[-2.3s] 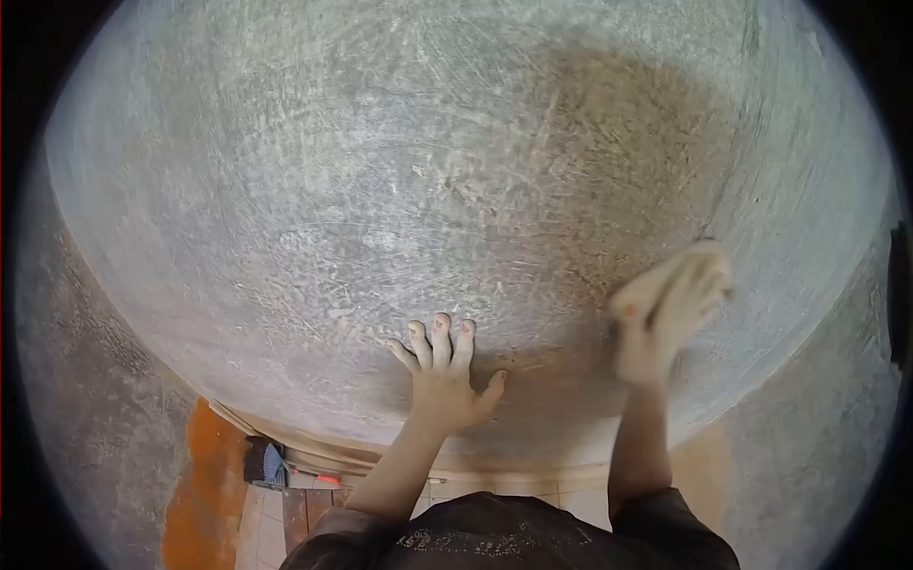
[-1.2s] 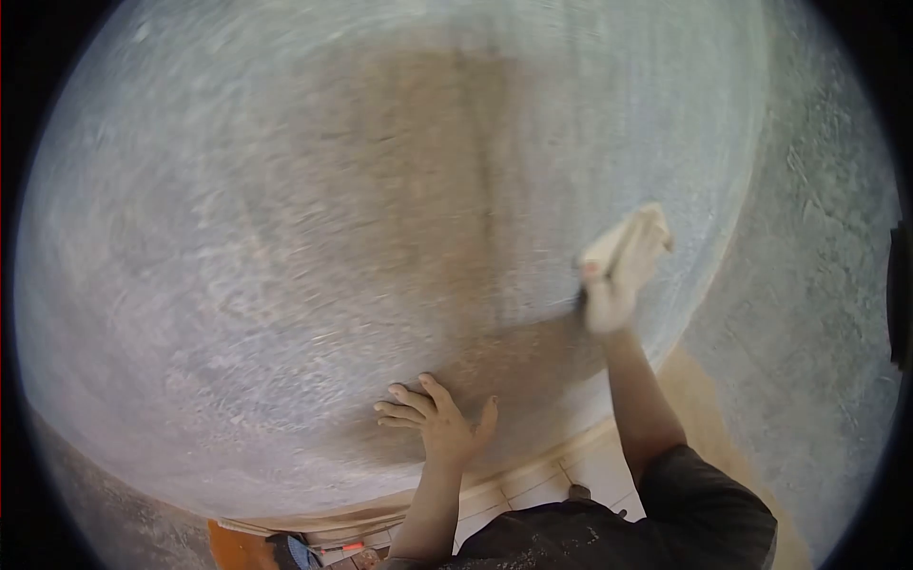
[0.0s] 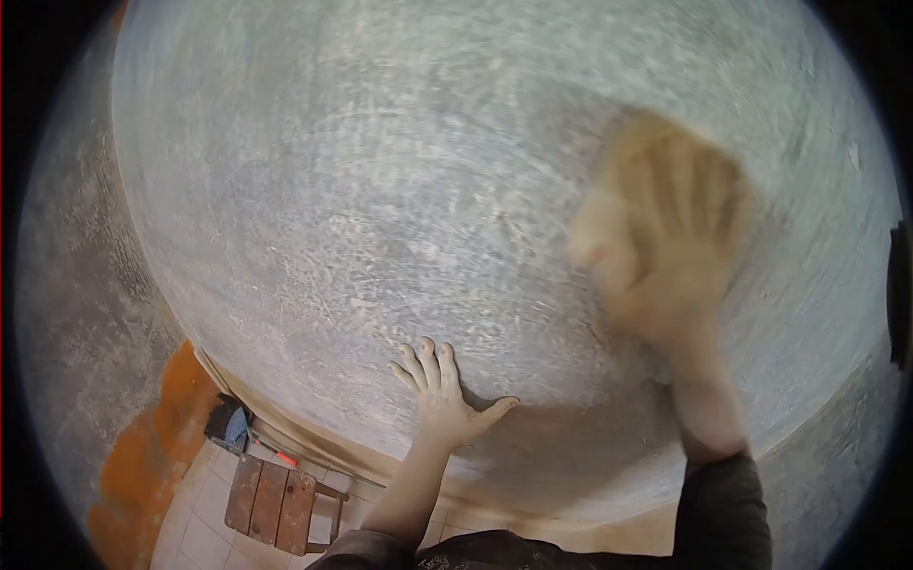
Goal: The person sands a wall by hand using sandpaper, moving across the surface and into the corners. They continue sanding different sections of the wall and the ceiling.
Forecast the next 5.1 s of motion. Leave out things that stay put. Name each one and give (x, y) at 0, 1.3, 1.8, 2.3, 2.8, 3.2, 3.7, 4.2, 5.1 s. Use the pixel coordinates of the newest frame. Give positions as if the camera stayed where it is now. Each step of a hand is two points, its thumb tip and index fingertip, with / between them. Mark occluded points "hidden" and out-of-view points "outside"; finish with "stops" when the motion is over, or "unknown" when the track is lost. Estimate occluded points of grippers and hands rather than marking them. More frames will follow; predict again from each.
folded beige sandpaper sheet: (659, 199) (536, 382) (654, 394) (698, 412) (708, 411) (778, 381) (787, 394) (774, 413) (759, 434)
left hand: (511, 402)/(443, 343) (481, 392)/(412, 329) (584, 417)/(557, 350) (674, 442)/(689, 380) (681, 435)/(692, 384) (655, 446)/(670, 398) (665, 472)/(689, 432) (711, 458)/(715, 416) (733, 461)/(734, 427)
right hand: (612, 240)/(637, 165) (540, 410)/(533, 369) (621, 413)/(661, 374) (671, 427)/(701, 397) (683, 433)/(708, 403) (756, 384)/(787, 366) (773, 391)/(796, 385) (756, 408)/(781, 405) (742, 432)/(765, 423)

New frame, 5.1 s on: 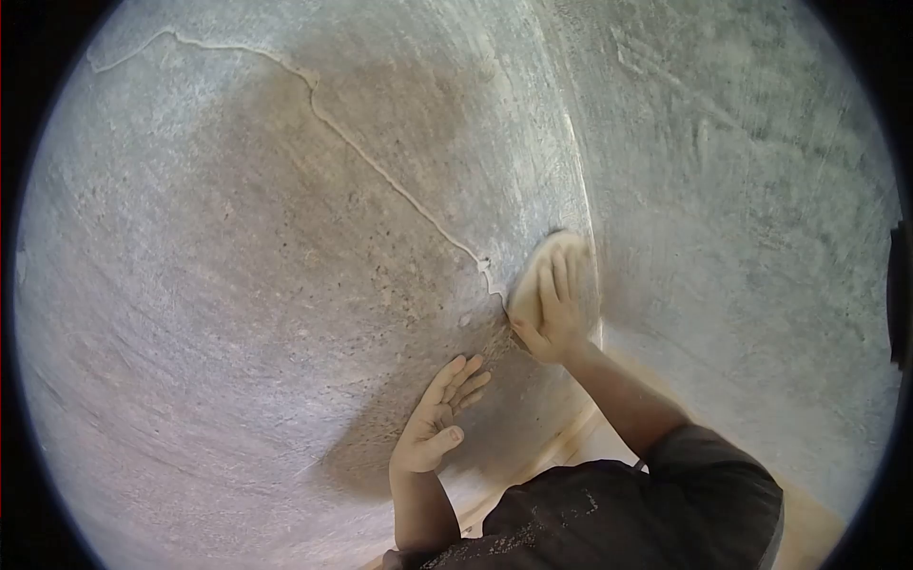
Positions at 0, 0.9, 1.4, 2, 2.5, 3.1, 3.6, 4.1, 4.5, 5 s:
folded beige sandpaper sheet: (545, 279) (431, 34) outside outside outside outside hidden hidden hidden hidden
left hand: (463, 437)/(461, 358) (421, 384)/(414, 269) (335, 365)/(341, 229) (328, 343)/(333, 214) (254, 280)/(268, 166) (143, 237)/(74, 168) unknown
right hand: (512, 314)/(540, 257) (407, 94)/outside outside unknown

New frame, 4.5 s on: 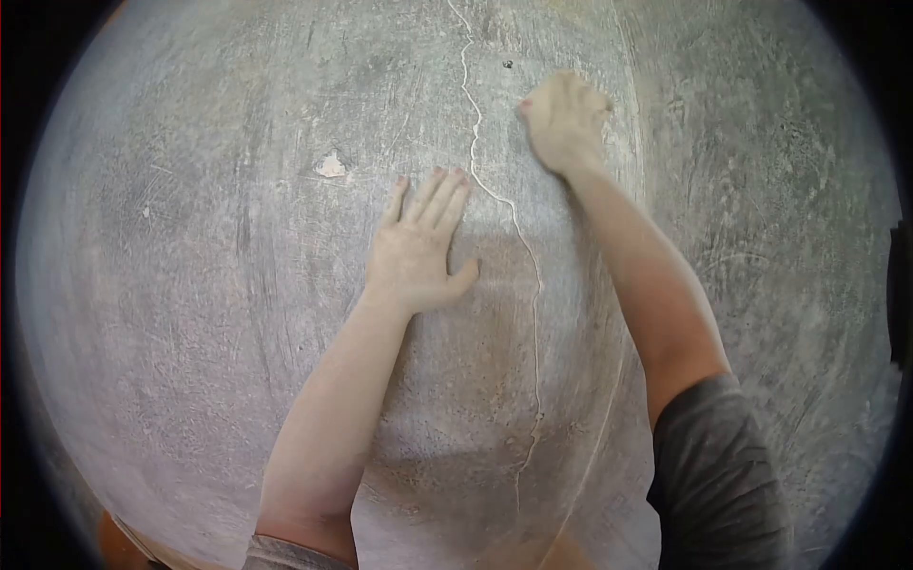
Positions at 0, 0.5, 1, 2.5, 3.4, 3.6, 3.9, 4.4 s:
folded beige sandpaper sheet: (562, 108) (537, 123) (471, 164) (490, 242) (607, 126) (609, 227) (609, 165) (603, 180)
left hand: (470, 257)/(460, 179) (461, 243)/(442, 168) (423, 248)/(394, 180) (410, 279)/(389, 189) (552, 214)/(544, 139) (547, 215)/(542, 139) (544, 215)/(541, 145) (540, 241)/(531, 180)
right hand: (529, 108)/(557, 89) (506, 127)/(531, 113) (444, 179)/(473, 153) (478, 259)/(489, 216) (579, 123)/(619, 99) (577, 227)/(614, 188) (579, 159)/(621, 126) (561, 182)/(607, 146)

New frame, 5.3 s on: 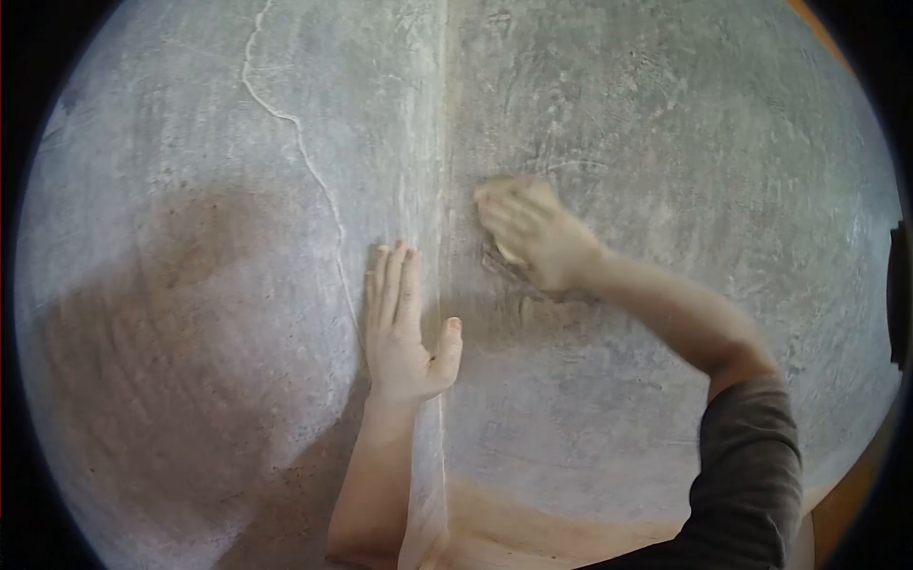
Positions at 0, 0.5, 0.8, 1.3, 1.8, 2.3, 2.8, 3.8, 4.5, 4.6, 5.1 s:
folded beige sandpaper sheet: (514, 221) (588, 172) (543, 260) (498, 242) (479, 251) (480, 169) (487, 134) (509, 83) (538, 334) (577, 248) (693, 215)
left hand: (451, 319)/(411, 250) (499, 295)/(488, 244) (509, 282)/(487, 234) (499, 308)/(470, 266) (491, 335)/(467, 293) (491, 335)/(467, 293) (488, 337)/(468, 295) (486, 346)/(463, 304) (494, 352)/(466, 307) (491, 359)/(465, 312) (501, 375)/(475, 326)
right hand: (518, 249)/(484, 213) (579, 182)/(569, 141) (539, 274)/(515, 239) (500, 249)/(492, 241) (481, 237)/(476, 233) (466, 184)/(473, 182) (477, 145)/(483, 144) (479, 113)/(487, 90) (531, 348)/(521, 319) (560, 269)/(567, 242) (654, 235)/(667, 206)

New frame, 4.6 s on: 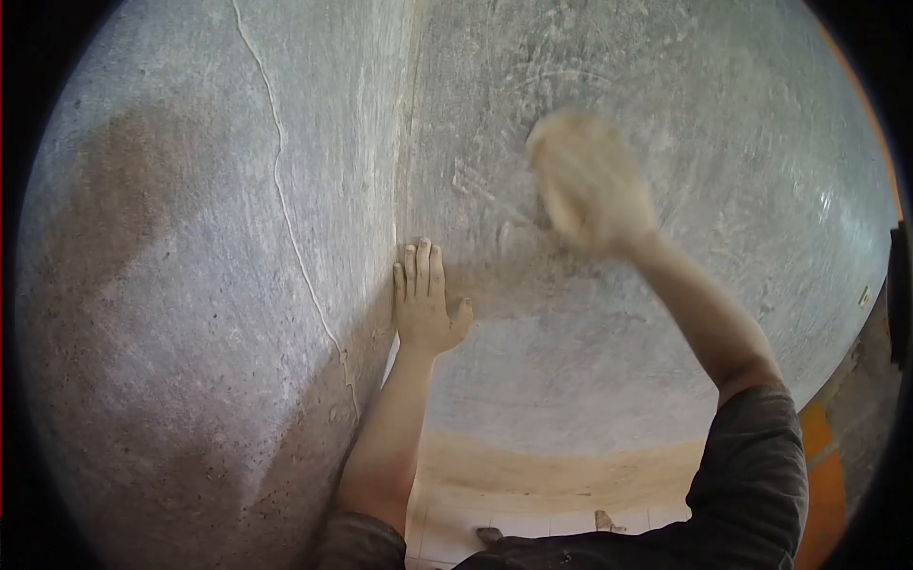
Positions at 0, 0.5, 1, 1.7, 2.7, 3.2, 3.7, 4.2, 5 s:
folded beige sandpaper sheet: (575, 168) (699, 149) (741, 259) (716, 332) (753, 353) (754, 345) (737, 336) (724, 278) (705, 301)
left hand: (463, 300)/(430, 247) (475, 318)/(441, 263) (528, 323)/(501, 267) (663, 344)/(657, 295) (704, 380)/(710, 360) (684, 375)/(687, 362) (621, 359)/(631, 345) (589, 361)/(606, 353) (592, 354)/(613, 347)
right hand: (557, 192)/(560, 162) (654, 163)/(669, 135) (691, 260)/(737, 241) (704, 342)/(726, 317) (750, 343)/(770, 344) (760, 331)/(762, 329) (747, 313)/(765, 323) (732, 240)/(770, 241) (693, 296)/(730, 274)

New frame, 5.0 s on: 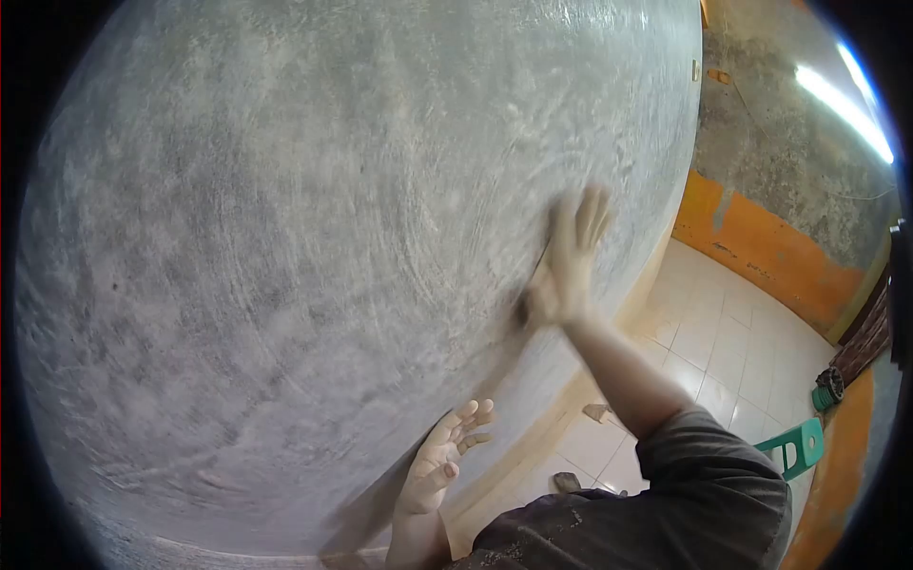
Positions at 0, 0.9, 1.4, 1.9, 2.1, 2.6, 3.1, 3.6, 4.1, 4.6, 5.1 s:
folded beige sandpaper sheet: (556, 256) (584, 230) (628, 209) (635, 196) (632, 123) (634, 126) (610, 142) (394, 312) (198, 521) (140, 512) (201, 553)
left hand: (455, 464)/(472, 399) (546, 375)/(540, 335) (606, 316)/(594, 299) (609, 298)/(601, 284) (615, 287)/(605, 271) (631, 296)/(615, 280) (632, 344)/(603, 308) (578, 386)/(380, 359) (286, 448)/(174, 488) (189, 462)/(143, 474) (211, 519)/(192, 521)
right hand: (531, 263)/(568, 186) (578, 234)/(584, 167) (616, 217)/(636, 177) (621, 193)/(646, 162) (622, 128)/(635, 84) (613, 128)/(626, 85) (586, 133)/(611, 69) (409, 306)/(503, 183) (440, 516)/(351, 442) (407, 514)/(353, 496) (501, 437)/(457, 456)

